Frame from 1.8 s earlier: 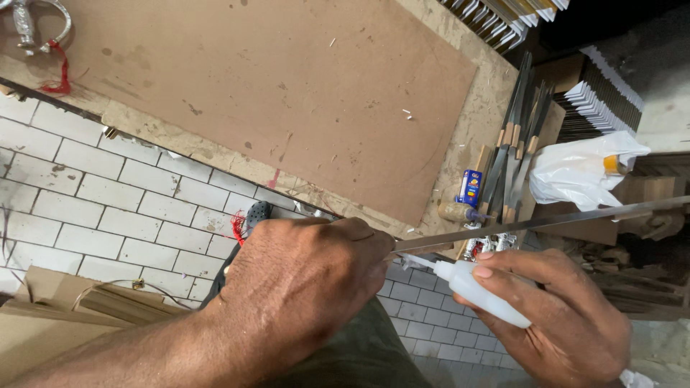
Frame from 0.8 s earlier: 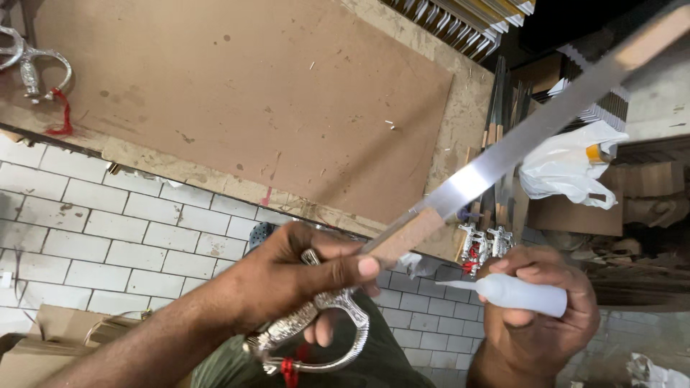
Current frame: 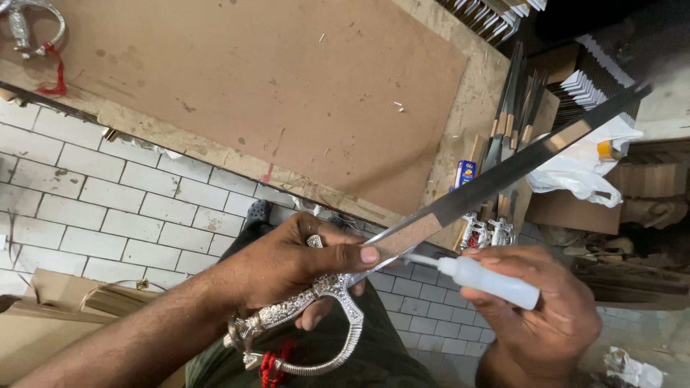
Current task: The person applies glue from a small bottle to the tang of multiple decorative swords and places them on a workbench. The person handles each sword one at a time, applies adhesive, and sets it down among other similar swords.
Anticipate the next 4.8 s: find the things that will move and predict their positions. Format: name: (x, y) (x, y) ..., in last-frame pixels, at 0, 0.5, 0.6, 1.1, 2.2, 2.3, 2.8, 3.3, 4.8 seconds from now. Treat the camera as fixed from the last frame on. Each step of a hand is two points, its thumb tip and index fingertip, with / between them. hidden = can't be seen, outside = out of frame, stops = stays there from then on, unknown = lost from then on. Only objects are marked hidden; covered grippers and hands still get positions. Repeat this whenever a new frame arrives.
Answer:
decorative sword with silver hilt and red tassel: (464, 200) (466, 208) (473, 205) (475, 203) (477, 151) (465, 147) (442, 159) (469, 176) (421, 139)
small white glue bottle: (488, 281) (517, 283) (524, 285) (501, 300) (489, 194) (480, 199) (499, 278) (482, 293) (495, 286)
left hand: (371, 252)/(355, 291) (354, 275)/(330, 304) (348, 279)/(322, 305) (345, 290)/(335, 304) (362, 265)/(369, 238) (368, 256)/(374, 233) (374, 266)/(380, 257) (393, 268)/(396, 263) (412, 181)/(407, 183)
right hand: (464, 284)/(495, 261) (492, 284)/(525, 263) (495, 285)/(530, 266) (469, 298)/(511, 280) (509, 210)/(481, 169) (498, 215)/(470, 175) (481, 288)/(503, 253) (465, 308)/(485, 271) (477, 290)/(499, 262)

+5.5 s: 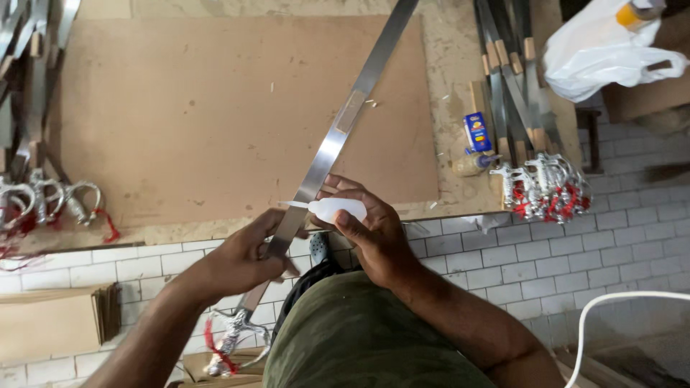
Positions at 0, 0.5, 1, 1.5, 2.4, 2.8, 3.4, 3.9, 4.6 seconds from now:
decorative sword with silver hilt and red tassel: (300, 205) (256, 181) (191, 279) (197, 296) (218, 296) (219, 306) (213, 307) (216, 306) (208, 298)
small white glue bottle: (336, 210) (446, 215) (502, 260) (468, 262) (501, 277) (462, 269) (477, 260) stops
left hand: (282, 254)/(297, 223) (258, 190)/(269, 189) (282, 262)/(276, 254) (292, 285)/(283, 267) (298, 281)/(263, 285) (304, 292)/(275, 282) (295, 295)/(258, 297) (294, 297)/(263, 282) (287, 286)/(258, 278)
right hand: (342, 213)/(328, 190) (451, 224)/(439, 201) (484, 273)/(505, 238) (455, 271)/(463, 242) (482, 284)/(503, 255) (445, 277)/(459, 250) (459, 264)/(476, 240) (457, 259)/(473, 237) (452, 261)/(472, 237)

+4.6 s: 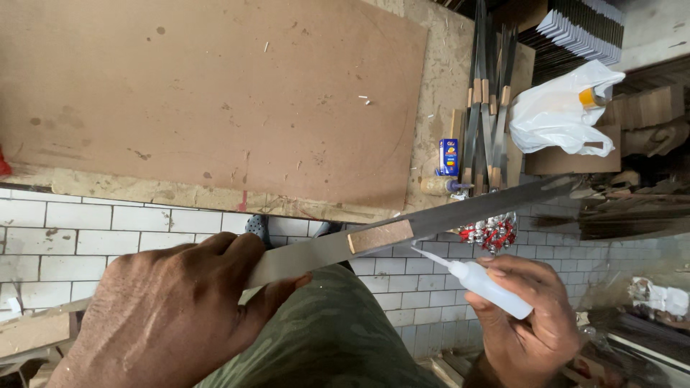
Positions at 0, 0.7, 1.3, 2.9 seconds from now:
decorative sword with silver hilt and red tassel: (183, 289) (189, 287) (238, 276) (319, 84)
small white glue bottle: (491, 288) (488, 287) (374, 290) (584, 294)
left hand: (284, 287)/(241, 270) (282, 280)/(241, 257) (297, 271)/(249, 281) (405, 163)/(408, 166)
right hand: (466, 288)/(494, 269) (457, 286)/(487, 272) (361, 293)/(372, 274) (593, 302)/(585, 292)

